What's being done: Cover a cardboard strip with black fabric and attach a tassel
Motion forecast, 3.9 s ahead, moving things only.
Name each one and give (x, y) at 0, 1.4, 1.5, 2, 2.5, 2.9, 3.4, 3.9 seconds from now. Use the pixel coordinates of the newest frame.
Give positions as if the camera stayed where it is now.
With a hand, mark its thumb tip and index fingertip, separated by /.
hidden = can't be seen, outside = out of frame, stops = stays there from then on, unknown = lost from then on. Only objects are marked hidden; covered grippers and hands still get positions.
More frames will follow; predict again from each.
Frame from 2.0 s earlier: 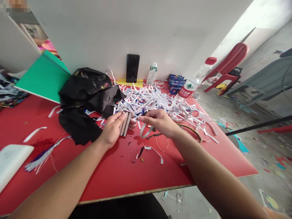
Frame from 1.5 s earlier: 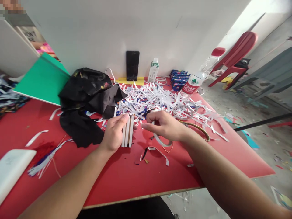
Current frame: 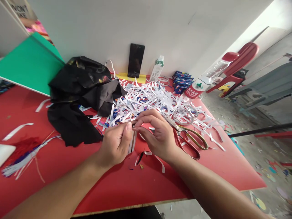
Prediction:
cardboard strip with black fabric: (133, 139) (132, 138) (133, 137) (136, 143) (135, 144) (139, 141) (136, 138) (138, 136)
left hand: (129, 125)/(127, 141) (131, 123)/(127, 139) (131, 125)/(128, 140) (137, 130)/(130, 145) (136, 126)/(126, 139) (136, 125)/(128, 140) (132, 123)/(125, 138) (134, 125)/(132, 139)
right hand: (134, 125)/(135, 128) (135, 125)/(136, 127) (135, 125)/(136, 127) (139, 130)/(138, 132) (137, 129)/(137, 132) (138, 127)/(138, 129) (136, 127)/(135, 126) (138, 124)/(137, 129)

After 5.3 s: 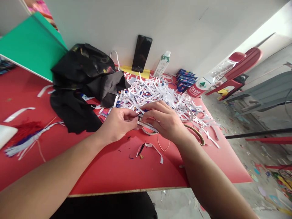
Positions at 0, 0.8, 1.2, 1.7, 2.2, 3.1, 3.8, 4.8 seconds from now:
cardboard strip with black fabric: (147, 125) (142, 107) (141, 109) (142, 107) (142, 107) (142, 108) (130, 99) (135, 133)
left hand: (148, 121)/(141, 119) (134, 113)/(138, 116) (136, 112)/(139, 115) (141, 114)/(138, 115) (138, 116)/(138, 117) (138, 114)/(136, 118) (123, 98)/(118, 100) (135, 113)/(134, 122)
right hand: (144, 117)/(142, 121) (139, 114)/(135, 114) (141, 115)/(135, 115) (141, 112)/(138, 113) (139, 114)/(137, 114) (140, 115)/(138, 117) (171, 108)/(173, 112) (138, 116)/(134, 120)

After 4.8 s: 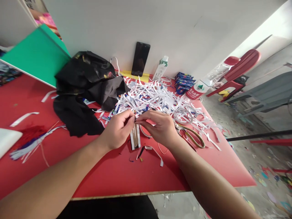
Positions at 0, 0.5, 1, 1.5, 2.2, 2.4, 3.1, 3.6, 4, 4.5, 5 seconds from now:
cardboard strip with black fabric: (135, 136) (134, 137) (135, 136) (116, 108) (134, 102) (145, 104) (138, 133) (135, 134) (134, 134) stops
left hand: (135, 117)/(134, 125) (134, 116)/(133, 125) (134, 115)/(132, 124) (108, 96)/(105, 101) (123, 100)/(119, 103) (130, 107)/(128, 110) (136, 114)/(135, 121) (136, 115)/(134, 123) (135, 115)/(133, 124) (136, 116)/(134, 124) (137, 118)/(135, 127)
right hand: (138, 119)/(134, 123) (137, 120)/(134, 123) (137, 120)/(138, 123) (154, 116)/(154, 119) (146, 103)/(141, 108) (155, 99)/(150, 99) (137, 119)/(134, 121) (136, 119)/(132, 121) (137, 120)/(134, 122) (137, 121)/(137, 122) (140, 120)/(137, 124)

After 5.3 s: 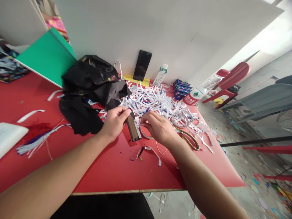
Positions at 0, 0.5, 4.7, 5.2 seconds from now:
cardboard strip with black fabric: (132, 127) (129, 116) hidden hidden
pale blue-white tassel: (29, 147) (29, 147) (48, 131) (52, 132)
dark blue tassel: (32, 141) (32, 141) (42, 141) (45, 138)
left hand: (133, 110)/(129, 117) (124, 101)/(122, 107) (138, 111)/(140, 111) (136, 110)/(138, 113)
right hand: (141, 122)/(141, 124) (193, 163)/(196, 170) (4, 114)/(10, 109) (6, 115)/outside

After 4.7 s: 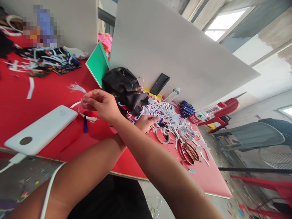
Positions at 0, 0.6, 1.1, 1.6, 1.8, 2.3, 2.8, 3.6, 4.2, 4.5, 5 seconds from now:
cardboard strip with black fabric: hidden hidden hidden hidden (152, 133) (145, 136) (147, 135) (148, 138) (140, 138) stops
pale blue-white tassel: (90, 118) (93, 119) (98, 126) stops
dark blue tassel: (85, 125) (87, 123) (95, 128) stops
short white cord loop: (83, 102) (87, 99) (90, 95) (124, 99) (170, 131) (161, 130) (152, 131) (151, 135) (146, 139) (146, 137) (154, 132)
right hand: (80, 98)/(87, 96) (84, 100)/(81, 95) (98, 92)/(89, 100) (132, 92)/(129, 98) (175, 130)/(165, 125) (165, 131)/(160, 132) (160, 131)/(154, 130) (155, 133)/(152, 134) (153, 141)/(148, 144) (151, 140)/(147, 143) (156, 139)/(153, 140)

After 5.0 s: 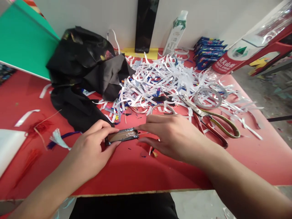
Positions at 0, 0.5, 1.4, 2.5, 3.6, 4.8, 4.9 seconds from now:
cardboard strip with black fabric: (122, 136) (123, 137) (130, 135) (128, 136) (128, 136) hidden hidden
pale blue-white tassel: (58, 139) (58, 139) (58, 139) (58, 139) (58, 139) (55, 140) (53, 143)
short white cord loop: (136, 124) (145, 112) hidden (132, 136) hidden hidden hidden
left hand: (118, 138)/(120, 134) (117, 142)/(118, 133) (123, 142)/(132, 138) (116, 141)/(123, 140) (126, 143)/(134, 144) (131, 172)/(122, 174) (131, 172)/(122, 174)
right hand: (141, 135)/(140, 135) (154, 116)/(146, 120) (143, 135)/(142, 138) (133, 139)/(130, 137) (130, 146)/(127, 145) (56, 154)/(65, 139) (57, 154)/(66, 140)

